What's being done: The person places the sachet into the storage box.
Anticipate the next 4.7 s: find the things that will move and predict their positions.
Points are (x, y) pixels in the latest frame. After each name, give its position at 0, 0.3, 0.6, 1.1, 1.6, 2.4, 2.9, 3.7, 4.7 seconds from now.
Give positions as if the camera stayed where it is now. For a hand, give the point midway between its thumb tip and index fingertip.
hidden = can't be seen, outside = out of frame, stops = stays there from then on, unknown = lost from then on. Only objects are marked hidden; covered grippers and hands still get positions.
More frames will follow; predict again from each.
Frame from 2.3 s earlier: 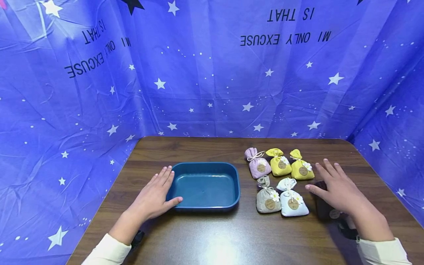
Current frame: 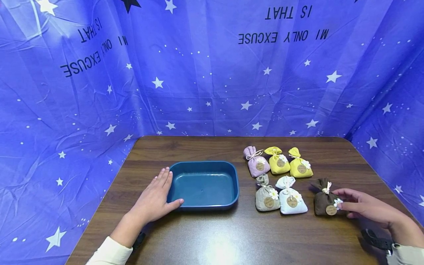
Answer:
dark brown sachet: (325, 202) (325, 202) (326, 201) (326, 202) (324, 197) (313, 184) (303, 176) (282, 167) (255, 163)
right hand: (338, 201) (337, 201) (337, 201) (337, 201) (336, 197) (325, 183) (315, 176) (293, 167) (265, 162)

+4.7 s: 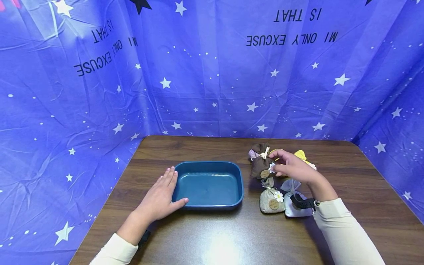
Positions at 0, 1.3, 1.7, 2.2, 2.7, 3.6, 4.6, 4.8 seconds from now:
dark brown sachet: (261, 165) (226, 161) (214, 164) (204, 166) (195, 169) (185, 176) (187, 180) (187, 180)
right hand: (271, 164) (234, 160) (222, 162) (211, 163) (201, 168) (192, 174) (194, 172) (198, 168)

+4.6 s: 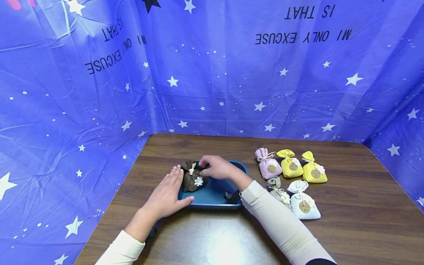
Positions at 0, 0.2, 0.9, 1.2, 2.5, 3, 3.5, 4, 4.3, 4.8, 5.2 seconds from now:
right hand: (200, 171) (204, 167) (241, 159) (261, 160) (314, 190) (311, 199) (308, 202) stops

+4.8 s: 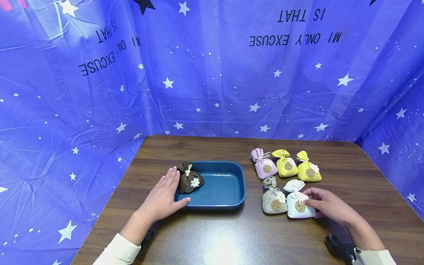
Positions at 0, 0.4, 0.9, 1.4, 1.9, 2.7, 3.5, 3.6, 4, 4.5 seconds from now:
white sachet: (299, 203) (300, 203) (299, 199) (299, 190) (294, 181) (278, 173) (259, 170) (255, 169) (242, 165) (229, 163)
right hand: (303, 202) (303, 201) (304, 198) (304, 188) (301, 179) (285, 171) (265, 168) (260, 167) (247, 162) (234, 161)

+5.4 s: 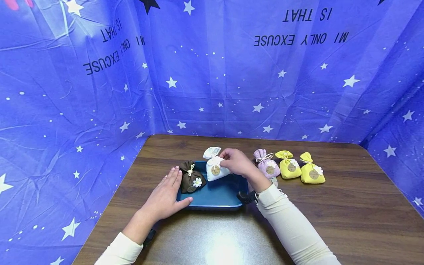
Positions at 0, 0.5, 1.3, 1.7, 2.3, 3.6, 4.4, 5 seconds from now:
white sachet: (216, 166) (211, 170) (211, 176) stops
grey-beige sachet: (274, 182) (274, 182) (274, 182) (274, 182) (274, 182) (274, 182) (277, 202) (278, 202)
right hand: (221, 164) (215, 167) (214, 171) (222, 165) (245, 164) (286, 189) (281, 198) (280, 199)

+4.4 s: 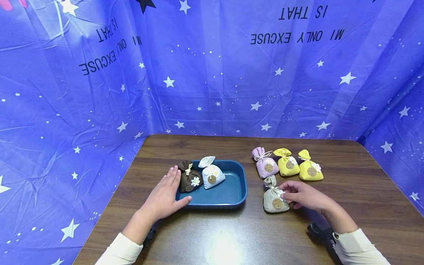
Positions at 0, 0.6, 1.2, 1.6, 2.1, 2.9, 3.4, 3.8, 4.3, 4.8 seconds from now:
grey-beige sachet: (275, 198) (275, 198) (276, 198) (276, 198) (274, 194) (267, 184) (260, 180) (256, 178) (252, 175) (244, 171)
right hand: (280, 195) (279, 196) (279, 196) (280, 195) (279, 192) (274, 181) (266, 178) (262, 175) (257, 172) (251, 168)

